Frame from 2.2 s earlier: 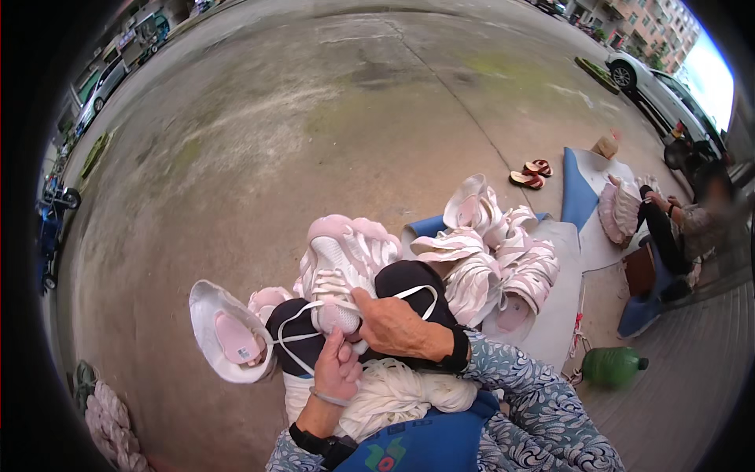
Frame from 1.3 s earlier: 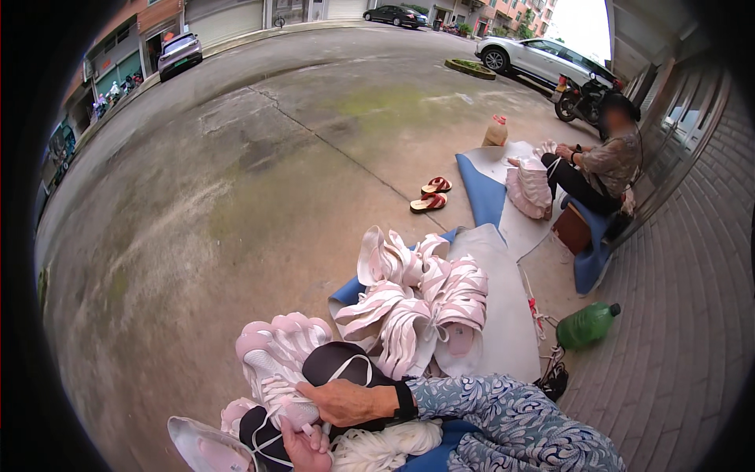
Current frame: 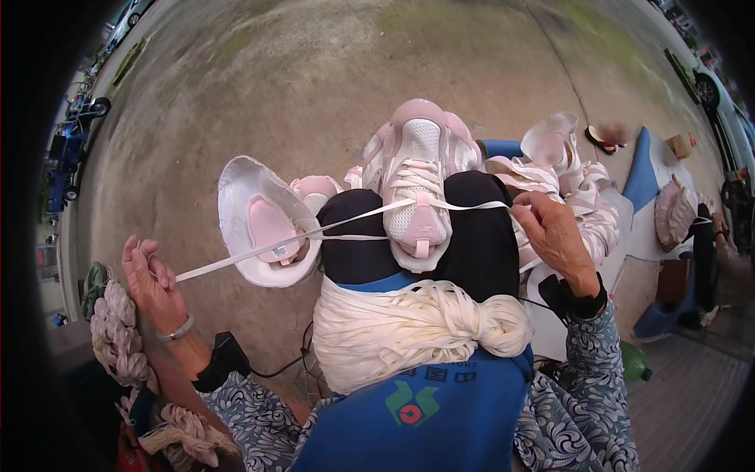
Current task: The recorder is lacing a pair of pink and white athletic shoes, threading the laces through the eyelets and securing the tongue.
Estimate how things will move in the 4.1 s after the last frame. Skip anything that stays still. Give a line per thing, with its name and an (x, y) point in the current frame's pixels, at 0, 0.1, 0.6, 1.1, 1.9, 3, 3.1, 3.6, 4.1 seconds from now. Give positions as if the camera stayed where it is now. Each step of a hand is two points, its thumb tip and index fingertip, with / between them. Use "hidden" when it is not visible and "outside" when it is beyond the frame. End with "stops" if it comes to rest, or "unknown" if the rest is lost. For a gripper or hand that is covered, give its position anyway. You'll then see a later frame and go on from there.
flat white shoelace: (418, 201) (415, 202) (412, 200) (417, 186) (416, 183) (417, 180) (414, 182) (414, 199) (410, 211)
left hand: (136, 253)/(143, 239) (143, 243)/(149, 227) (369, 222)/(376, 212) (380, 203)/(389, 194) (390, 194)/(384, 189) (397, 221)/(391, 205) (390, 217)/(384, 205) (409, 275)/(422, 260) (497, 454)/(526, 445)
right hand: (515, 211)/(518, 201) (498, 226)/(496, 213) (409, 242)/(410, 226) (414, 224)/(419, 211) (405, 210)/(416, 207) (412, 208)/(420, 208) (418, 210)/(426, 210) (459, 280)/(464, 280) (421, 288)/(436, 286)

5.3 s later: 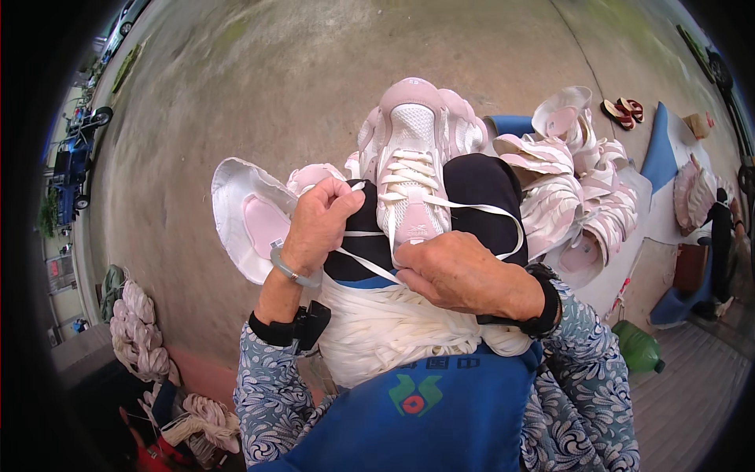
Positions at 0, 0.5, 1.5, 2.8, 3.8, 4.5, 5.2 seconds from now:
pink and white shoe upper: (410, 172) (412, 173) (407, 168) (407, 169) (406, 191) stops
flat white shoelace: (409, 195) (410, 197) (413, 180) (415, 181) (404, 210) (390, 234) (411, 197)
left hand: (359, 202)/(351, 209) (304, 195)/(311, 185) (422, 212)/(423, 200) (427, 207)/(421, 203) (156, 311)/(171, 316) (219, 439)/(232, 439) (393, 231)/(413, 231)
right hand: (405, 275)/(417, 270) (472, 246)/(468, 244) (446, 202)/(445, 193) (452, 213)/(454, 192) (695, 87)/(716, 88) (339, 310)/(309, 293) (378, 340)/(378, 323)

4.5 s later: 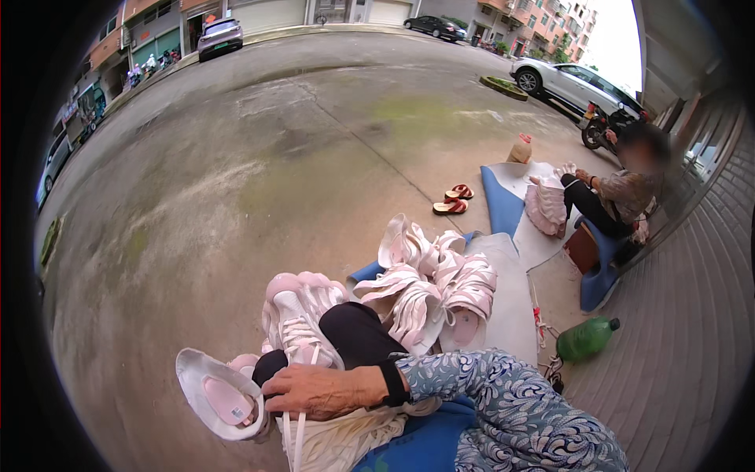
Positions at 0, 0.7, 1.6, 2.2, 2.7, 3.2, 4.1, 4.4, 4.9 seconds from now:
pink and white shoe upper: (300, 335) (300, 335) (303, 324) (300, 325) (306, 324) stops
flat white shoelace: (301, 349) (312, 336) stops
left hand: outside (312, 364)/(326, 361) (294, 345)/(291, 339) (284, 334)/(282, 335) (296, 345)/(295, 341) (288, 328)/(285, 324) (289, 335)/(292, 343) (279, 326)/(285, 340) (277, 327)/(281, 334)
right hand: (294, 415)/(271, 408) (328, 427)/(324, 417) (337, 333)/(337, 327) (337, 327)/(340, 319) (344, 313)/(347, 309) (330, 320)/(334, 325) (354, 306)/(353, 303) (361, 310)/(361, 307) (351, 348)/(343, 344)

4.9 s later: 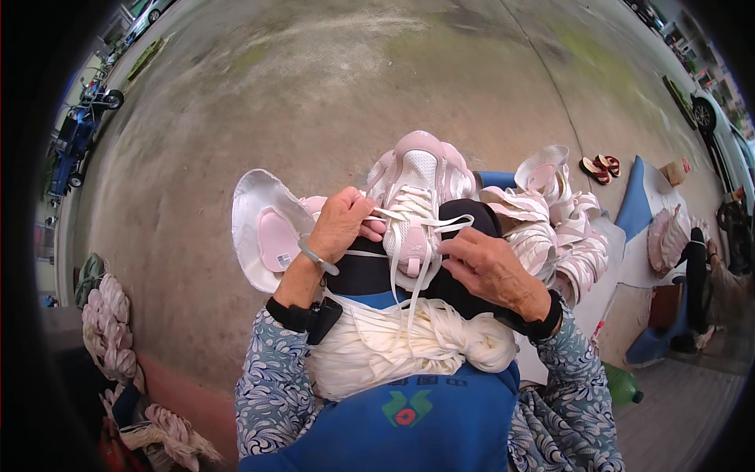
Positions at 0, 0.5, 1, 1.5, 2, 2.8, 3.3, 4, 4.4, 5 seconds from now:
left hand: (373, 196)/(372, 206) (376, 264)/(373, 277) (404, 270)/(418, 276) (353, 257)/(360, 243) (377, 257)/(381, 276) (426, 335)/(421, 328) (440, 338)/(429, 331) (383, 290)/(375, 293) (398, 323)/(394, 319) (428, 357)/(432, 345)
right hand: (450, 264)/(445, 255) (400, 290)/(399, 280) (446, 235)/(436, 229) (361, 332)/(357, 318) (327, 349)/(322, 337) (413, 264)/(393, 279) (428, 282)/(415, 286) (462, 256)/(453, 266) (433, 305)/(422, 314) (447, 270)/(427, 261)

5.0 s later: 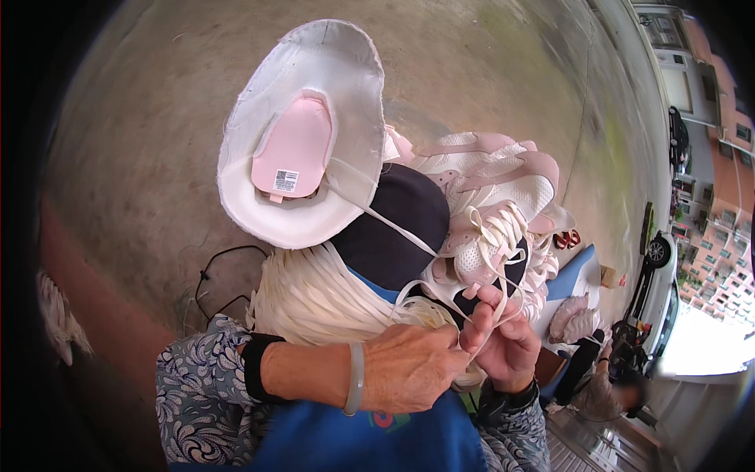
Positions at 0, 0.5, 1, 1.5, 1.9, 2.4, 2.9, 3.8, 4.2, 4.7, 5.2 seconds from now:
pink and white shoe upper: (498, 229) (490, 215) (498, 224) (498, 224) (498, 224) (498, 224) (498, 224) (498, 224) (498, 224) (499, 221) (494, 217)
flat white shoelace: (495, 247) (487, 237) (506, 250) (486, 239) (490, 242) (507, 251) (522, 262) (485, 240) (488, 237) (472, 230) (471, 227)
left hand: (441, 383)/(448, 371) (420, 335)/(424, 331) (376, 224)/(353, 236) (391, 166)/(366, 189) (383, 136)/(362, 181) (445, 178)/(445, 155) (441, 149)/(443, 146) (423, 259)/(434, 255) (457, 282)/(465, 273) (469, 268)/(474, 256) (472, 263)/(468, 256)
right hand: (508, 312)/(479, 283) (487, 304)/(470, 276) (561, 284)/(544, 283) (523, 277)/(508, 272) (487, 316)/(488, 303) (531, 306)/(533, 301) (535, 314)/(533, 310) (497, 296)/(495, 284) (509, 270)/(516, 251) (490, 272)/(493, 266) (485, 270)/(486, 268)

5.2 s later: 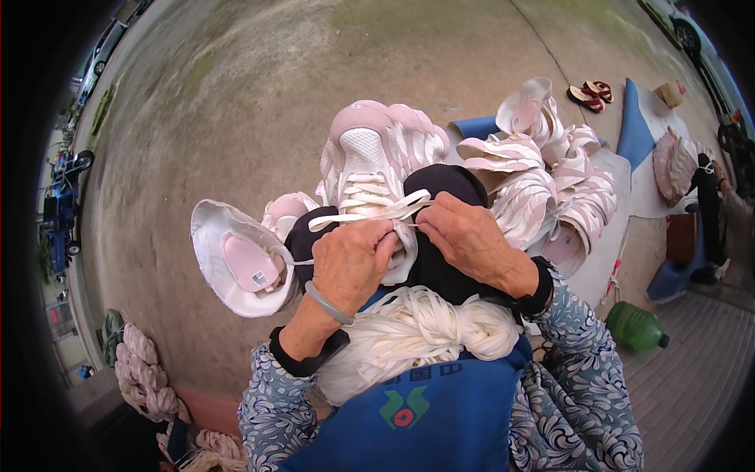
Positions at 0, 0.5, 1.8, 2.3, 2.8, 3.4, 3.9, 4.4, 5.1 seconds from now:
flat white shoelace: (372, 212) (371, 213) (373, 212) (369, 214) (372, 213) (375, 218) (356, 211) (356, 207) (369, 197)
left hand: (394, 238)/(392, 233) (390, 237)/(390, 232) (397, 244)/(399, 233) (393, 247)/(398, 232) (393, 240)/(391, 237) (325, 242)/(328, 241) (315, 248)/(324, 237) (330, 256)/(337, 252) (352, 229)/(351, 225)
right hand: (425, 229)/(428, 225) (421, 228)/(423, 222) (421, 234)/(424, 226) (411, 245)/(412, 233) (419, 243)/(415, 229) (387, 268)/(395, 260) (389, 223)/(378, 204) (385, 235)/(377, 213) (379, 228)/(381, 223)

